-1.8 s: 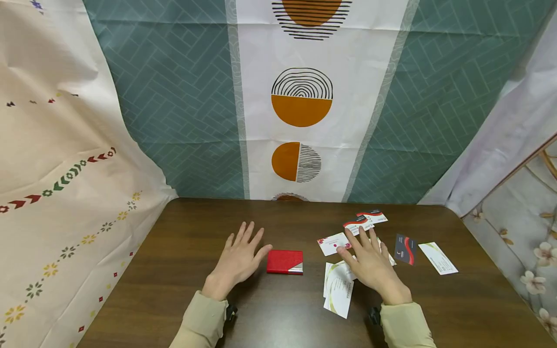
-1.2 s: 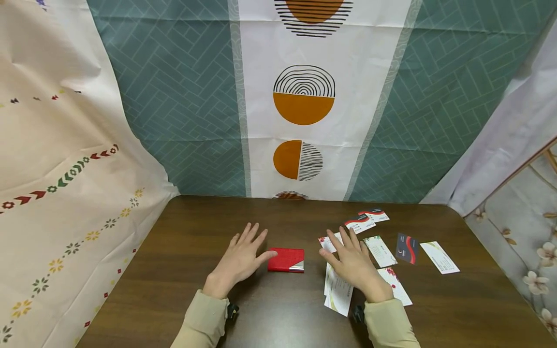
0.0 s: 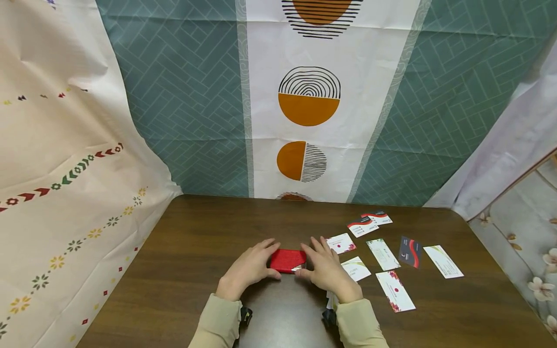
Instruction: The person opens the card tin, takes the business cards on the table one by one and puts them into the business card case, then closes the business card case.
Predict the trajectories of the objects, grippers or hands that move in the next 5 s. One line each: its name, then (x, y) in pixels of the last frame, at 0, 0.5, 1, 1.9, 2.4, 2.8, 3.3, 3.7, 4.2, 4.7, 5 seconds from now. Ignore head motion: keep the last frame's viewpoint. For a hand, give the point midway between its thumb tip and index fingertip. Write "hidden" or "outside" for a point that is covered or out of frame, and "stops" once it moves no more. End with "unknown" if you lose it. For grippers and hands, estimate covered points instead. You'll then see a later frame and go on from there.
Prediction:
left hand: (278, 261) (277, 264) (275, 263) (275, 261) (274, 257) (275, 255) (274, 246) (273, 240) (275, 236) (278, 241) (278, 250)

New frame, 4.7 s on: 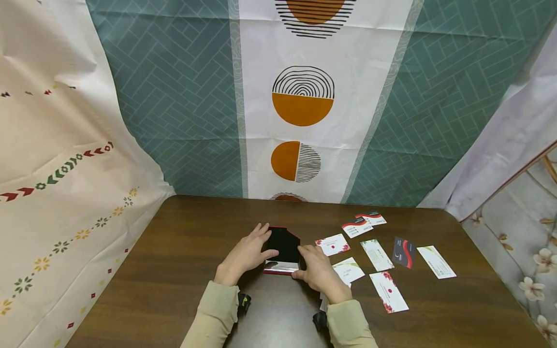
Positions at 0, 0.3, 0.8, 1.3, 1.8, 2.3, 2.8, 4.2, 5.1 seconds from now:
white card with red flowers: (332, 245) (332, 245) (332, 245) (332, 245) (332, 245) (332, 245) (330, 246) (302, 237) (284, 242)
left hand: (272, 242) (272, 251) (269, 262) unknown
right hand: (293, 262) (293, 263) (292, 263) (291, 262) (308, 247) (328, 244) (335, 247) (311, 233) (291, 238)

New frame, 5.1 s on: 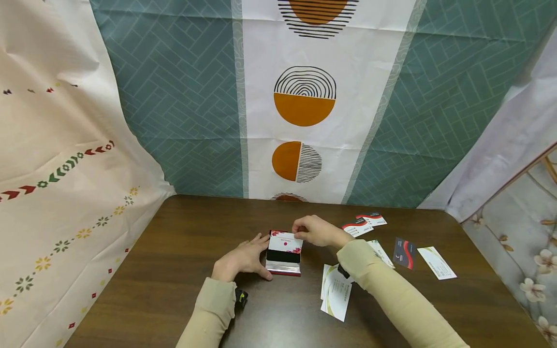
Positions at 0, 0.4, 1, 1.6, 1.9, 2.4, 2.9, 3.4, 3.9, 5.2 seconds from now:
white card with red flowers: (285, 242) (283, 246) (284, 246) (282, 255) stops
right hand: (292, 238) (289, 241) (290, 241) (288, 251) (288, 254) (288, 258) (295, 247) (364, 241) (382, 257) (384, 252)

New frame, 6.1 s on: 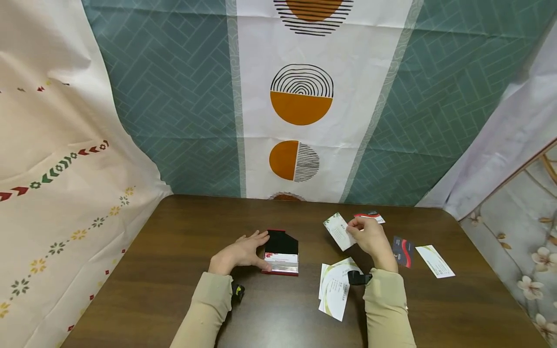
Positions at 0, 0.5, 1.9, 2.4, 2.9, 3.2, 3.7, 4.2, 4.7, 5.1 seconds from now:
white card with green pattern: (339, 231) (311, 229) (279, 254) (277, 258) (277, 258) (277, 257) (276, 258) (278, 258) stops
right hand: (346, 229) (317, 226) (284, 244) (282, 254) (284, 257) (283, 257) (282, 258) (281, 254) (296, 246) (330, 252)

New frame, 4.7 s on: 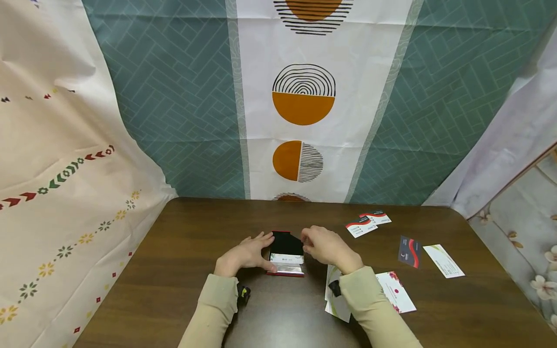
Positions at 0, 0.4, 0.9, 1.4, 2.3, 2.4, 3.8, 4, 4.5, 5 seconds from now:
white card with yellow-green curves: (354, 271) (354, 271) (351, 271) (350, 270) (351, 248) (345, 246) (288, 244) (288, 247) (286, 255) (284, 257)
right hand: (301, 247) (335, 253) (351, 267) (356, 273) (362, 251) (355, 249) (296, 241) (295, 244) (291, 252) (291, 256)

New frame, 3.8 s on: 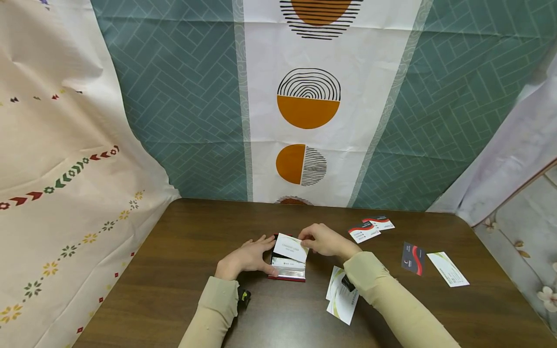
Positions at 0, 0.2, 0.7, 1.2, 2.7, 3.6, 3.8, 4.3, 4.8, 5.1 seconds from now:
white card with yellow-green curves: (291, 247) (290, 250) (288, 258) (286, 260) stops
white card with yellow-green curves: (343, 304) (343, 304) (343, 304) (343, 304) (343, 304) (341, 301) (350, 303) (358, 300) stops
white card with yellow-green curves: (334, 281) (334, 281) (334, 281) (334, 281) (334, 281) (334, 281) (341, 282) (345, 284) stops
right hand: (298, 245) (297, 248) (293, 255) (293, 260) (338, 269) (345, 304) (352, 306) (362, 309) (361, 310) (365, 311)

